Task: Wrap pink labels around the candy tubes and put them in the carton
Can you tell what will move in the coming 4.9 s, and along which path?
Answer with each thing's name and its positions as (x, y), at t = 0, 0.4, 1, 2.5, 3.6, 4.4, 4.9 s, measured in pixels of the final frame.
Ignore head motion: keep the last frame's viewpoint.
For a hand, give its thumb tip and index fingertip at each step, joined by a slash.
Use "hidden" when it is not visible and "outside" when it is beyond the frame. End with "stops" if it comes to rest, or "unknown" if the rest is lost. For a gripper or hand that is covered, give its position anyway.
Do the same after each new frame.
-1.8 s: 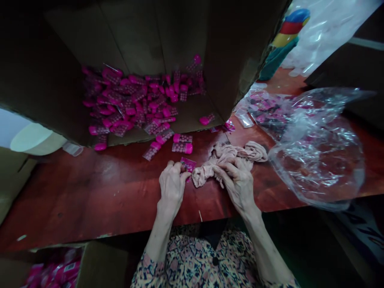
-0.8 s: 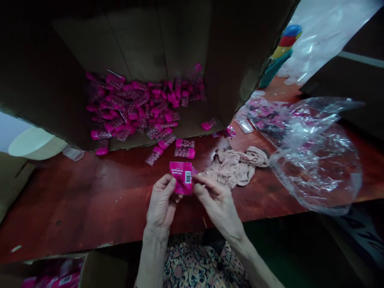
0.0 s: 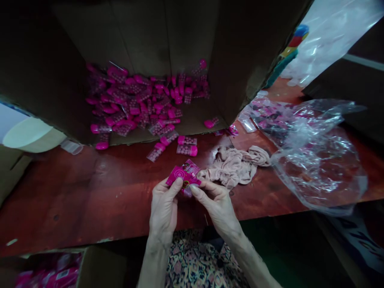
pink label sleeve: (182, 179) (179, 182) (169, 181) (151, 180) (141, 178) (151, 165) (155, 164)
clear candy tube with pink cap: (187, 150) (187, 150) (187, 150) (169, 163) (166, 180) (168, 185) (169, 184)
left hand: (183, 178)/(183, 175) (182, 178)/(179, 178) (170, 174)/(167, 175) (154, 175)/(152, 175) (138, 171)/(141, 175) (155, 170)/(160, 169) (158, 170)/(164, 168)
right hand: (192, 188)/(188, 185) (187, 183)/(187, 197) (185, 173)/(183, 183) (159, 172)/(160, 177) (169, 182)/(172, 184) (172, 188)/(170, 185) (174, 189)/(172, 183)

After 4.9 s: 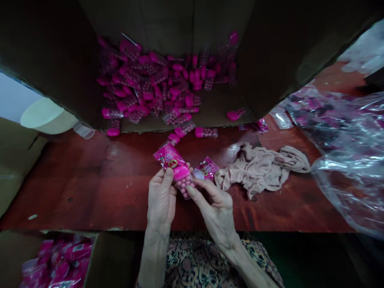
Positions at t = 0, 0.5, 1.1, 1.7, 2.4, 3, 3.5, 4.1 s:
pink label sleeve: (170, 158) (174, 157) (175, 160) (175, 164) (178, 164) (180, 163) (179, 167) (183, 169)
left hand: (174, 166)/(179, 164) (181, 167)/(189, 166) (186, 170)/(191, 168) (183, 172)/(189, 173) (183, 173)/(192, 171) (172, 173)/(189, 172) (178, 175)/(188, 181) (183, 177)/(190, 180)
right hand: (190, 188)/(187, 180) (193, 186)/(191, 180) (195, 185)/(194, 181) (187, 192)/(186, 188) (193, 190)/(192, 185) (193, 188)/(193, 184) (194, 189)/(193, 185) (192, 185)/(193, 181)

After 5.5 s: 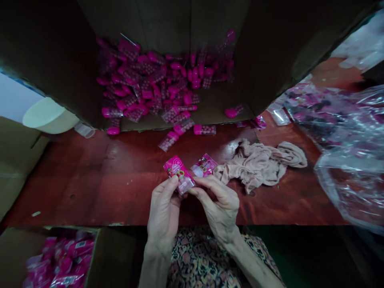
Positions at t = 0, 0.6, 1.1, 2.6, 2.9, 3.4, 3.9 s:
pink label sleeve: (179, 174) (172, 182) hidden hidden hidden hidden hidden
pink label sleeve: (204, 166) (204, 166) (204, 166) (196, 179) (191, 181) (183, 178) (173, 178)
clear candy tube with pink cap: (182, 178) (175, 186) hidden hidden hidden hidden hidden
left hand: (178, 176)/(182, 179) (175, 186)/(180, 188) unknown
right hand: (192, 186)/(191, 181) (186, 194)/(185, 192) (242, 166)/(239, 161) (203, 185)/(205, 198) (198, 185)/(199, 199) (195, 184)/(191, 183) (190, 176)/(184, 180)

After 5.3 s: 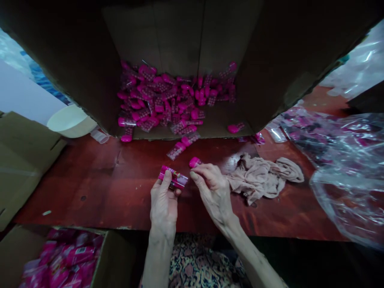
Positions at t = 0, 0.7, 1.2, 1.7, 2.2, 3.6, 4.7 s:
pink label sleeve: (173, 178) (172, 174) (176, 174) (181, 171) (180, 170) (192, 170) (190, 170)
clear candy tube with pink cap: (197, 166) (203, 180) (199, 185) (200, 186) (199, 187) (205, 185) (202, 186)
left hand: (170, 170)/(168, 171) (166, 166)/(167, 169) (168, 165)/(171, 168) (178, 167)/(182, 168) (183, 168)/(187, 169) (200, 176)/(203, 176) (199, 177)/(202, 178)
right hand: (194, 172)/(191, 172) (205, 185)/(209, 184) (201, 190)/(204, 190) (201, 191)/(205, 190) (201, 194)/(204, 191) (207, 193)/(208, 189) (205, 193)/(207, 188)

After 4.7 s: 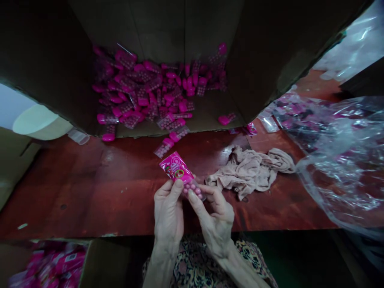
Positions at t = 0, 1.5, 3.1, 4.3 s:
pink label sleeve: (176, 169) (180, 182) hidden hidden
left hand: (185, 177)/(189, 177) (179, 180)/(180, 179) unknown
right hand: (193, 193)/(195, 188) (185, 199)/(183, 183) unknown

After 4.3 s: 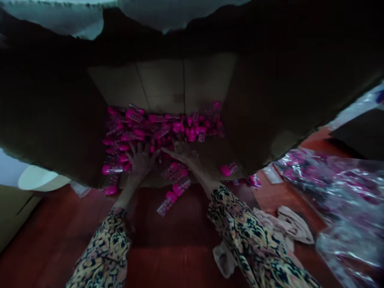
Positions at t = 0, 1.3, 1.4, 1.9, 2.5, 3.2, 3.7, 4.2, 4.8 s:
crumpled beige cloth: (273, 232) (273, 232) (273, 232) (261, 235) (265, 235) (271, 242) (252, 230) (253, 219) (253, 219)
bunch of pink-capped candy tubes: (163, 154) (180, 202) (181, 204) stops
clear plastic bag of labels: (347, 210) (347, 210) (347, 210) (347, 210) (369, 226) outside stops
left hand: (157, 150)/(148, 141) (169, 215)/(168, 202) (168, 224)/(168, 211) (244, 261)/(254, 244) (240, 245)/(245, 230) (249, 252)/(257, 236) (274, 237)/(278, 224) (289, 255)/(288, 241) (285, 279)/(276, 265)

